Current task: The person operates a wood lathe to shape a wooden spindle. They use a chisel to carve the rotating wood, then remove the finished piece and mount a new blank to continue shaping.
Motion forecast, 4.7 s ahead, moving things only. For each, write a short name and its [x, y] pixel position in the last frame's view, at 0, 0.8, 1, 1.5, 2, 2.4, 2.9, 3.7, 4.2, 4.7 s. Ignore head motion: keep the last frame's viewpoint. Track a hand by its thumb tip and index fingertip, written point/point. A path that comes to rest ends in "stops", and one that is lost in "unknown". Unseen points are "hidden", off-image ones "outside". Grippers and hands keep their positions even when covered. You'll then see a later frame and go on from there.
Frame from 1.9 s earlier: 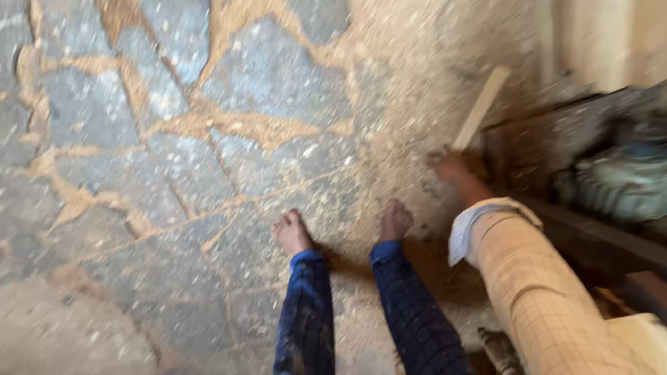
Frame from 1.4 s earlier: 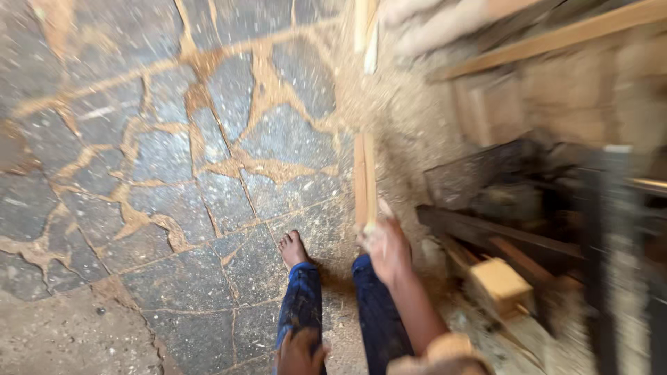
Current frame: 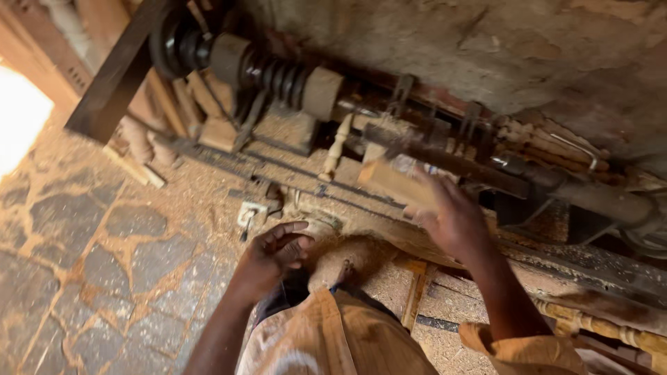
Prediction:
square wooden blank: [401, 185] [427, 142] [425, 144] [421, 144] [424, 147] [425, 147] [433, 155] [407, 151] [417, 148] [420, 149]
metal tailstock handwheel: hidden outside outside outside outside outside outside outside [646, 250] [657, 243]
left hand: [303, 242]/[306, 227] [380, 136]/[380, 149] [378, 136]/[381, 145] [372, 137]/[382, 145] [375, 140]/[384, 146] [376, 140]/[386, 145] [406, 148]/[395, 139] [475, 179]/[480, 172] [475, 175]/[485, 165] [464, 181]/[477, 172]
right hand: [416, 212]/[420, 168] [441, 153]/[429, 125] [435, 157]/[427, 129] [432, 158]/[423, 130] [435, 160]/[427, 133] [436, 163]/[427, 134] [434, 167]/[426, 139] [421, 185]/[420, 161] outside outside

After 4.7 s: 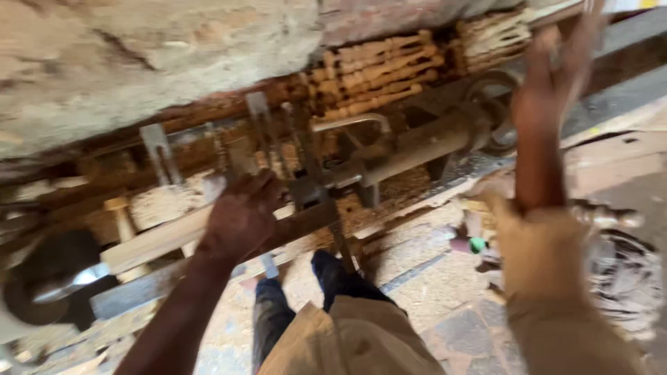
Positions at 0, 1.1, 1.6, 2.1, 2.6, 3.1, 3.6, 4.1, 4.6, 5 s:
square wooden blank: [193, 227] [189, 233] [191, 241] [184, 246] [224, 214] [280, 183] [288, 177] [290, 174] [272, 190] [199, 137]
left hand: [275, 208]/[280, 188] [288, 200]/[282, 191] [268, 207]/[263, 189] [255, 229]/[261, 202] [275, 204]/[268, 171] [251, 222]/[249, 226] [258, 214]/[253, 202] [261, 214]/[253, 201] [247, 220]/[242, 222] [188, 204]/[195, 184]
right hand: [549, 50]/[591, 22] [535, 52]/[587, 28] unknown

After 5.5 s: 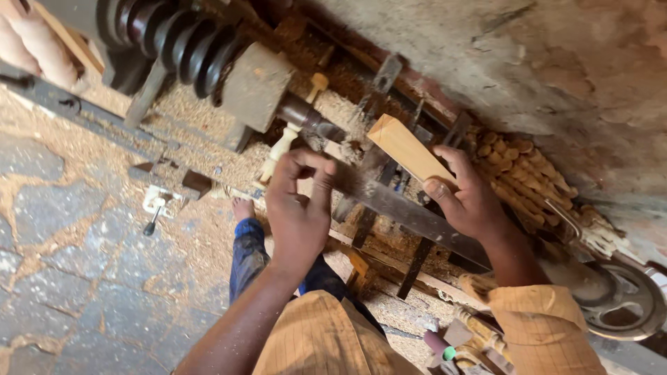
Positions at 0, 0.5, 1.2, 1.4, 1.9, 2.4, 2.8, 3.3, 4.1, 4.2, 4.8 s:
square wooden blank: [417, 156] [409, 168] [412, 174] [412, 173] [417, 176] [413, 175] [394, 182] [364, 170] [397, 179] stops
left hand: [338, 166]/[332, 165] [345, 159]/[353, 153] [350, 166]/[355, 146] [350, 166]/[353, 146] [346, 182]/[348, 150] [344, 179]/[346, 147] [394, 199]/[376, 163] [441, 237]/[441, 216] [420, 221]/[428, 203] [418, 220]/[424, 203] [413, 217]/[423, 204]
right hand: [428, 185]/[437, 149] [418, 194]/[418, 163] [432, 197]/[423, 167] [429, 197]/[421, 167] [436, 198]/[426, 167] [424, 198]/[423, 169] [421, 213]/[420, 187] [354, 197]/[369, 159] [526, 299]/[551, 304] [517, 310]/[542, 314] [485, 338]/[509, 339]

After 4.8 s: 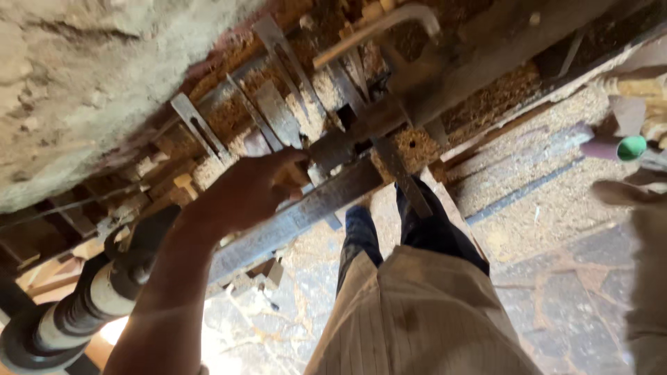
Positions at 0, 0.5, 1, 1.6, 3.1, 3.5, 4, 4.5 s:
long flat metal chisel: [375, 130] [375, 130] [375, 130] [375, 130] [354, 238] [357, 232] [357, 229] [416, 272]
left hand: [300, 193]/[311, 156] [300, 194]/[305, 159] [296, 194]/[302, 154] [263, 204]/[244, 182] [252, 204]/[235, 204] [257, 204]/[240, 198] [258, 204]/[239, 187] [252, 204]/[237, 188]
right hand: [569, 154]/[627, 109] [562, 54]/[627, 4] [552, 136]/[606, 95] [554, 105]/[620, 65] [470, 308]/[430, 274] [473, 304]/[427, 268] [470, 304]/[434, 270] [515, 332]/[504, 303]

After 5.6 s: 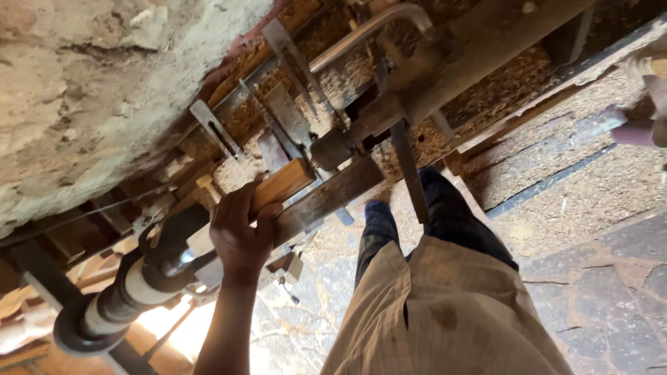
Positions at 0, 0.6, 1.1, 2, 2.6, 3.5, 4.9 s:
square wooden blank: [255, 200] [255, 203] [254, 205] [251, 196] [252, 195] [252, 198] [242, 210]
long flat metal chisel: [394, 120] [394, 120] [398, 132] [378, 221] [445, 161] [377, 121] [377, 121]
left hand: [274, 198]/[258, 185] [268, 204]/[252, 189] [268, 209]/[248, 191] [284, 182]/[265, 170] [291, 180]/[265, 165] [291, 184]/[268, 168] [279, 195]/[260, 176]
right hand: [605, 48]/[629, 37] [579, 98]/[601, 86] [398, 189]/[405, 184] [480, 280]/[484, 272] [478, 218]/[475, 210] outside outside

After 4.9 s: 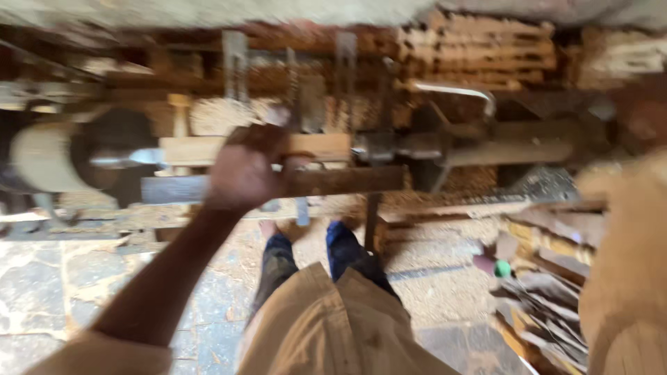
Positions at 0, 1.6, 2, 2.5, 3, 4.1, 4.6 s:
square wooden blank: [255, 149] [258, 150] [259, 152] [251, 149] [256, 151] [255, 150] [260, 136]
metal tailstock handwheel: [628, 130] [625, 132] [619, 136] [635, 134] hidden [645, 129] [631, 132]
left hand: [307, 158]/[290, 133] [303, 160]/[295, 150] [307, 158]/[297, 138] [296, 161]/[294, 145] [299, 148]/[295, 138] [313, 158]/[302, 123] [303, 135]/[284, 134]
right hand: [608, 86]/[634, 79] [616, 95]/[635, 83] [638, 141]/[662, 128] [644, 129]/[664, 117] unknown

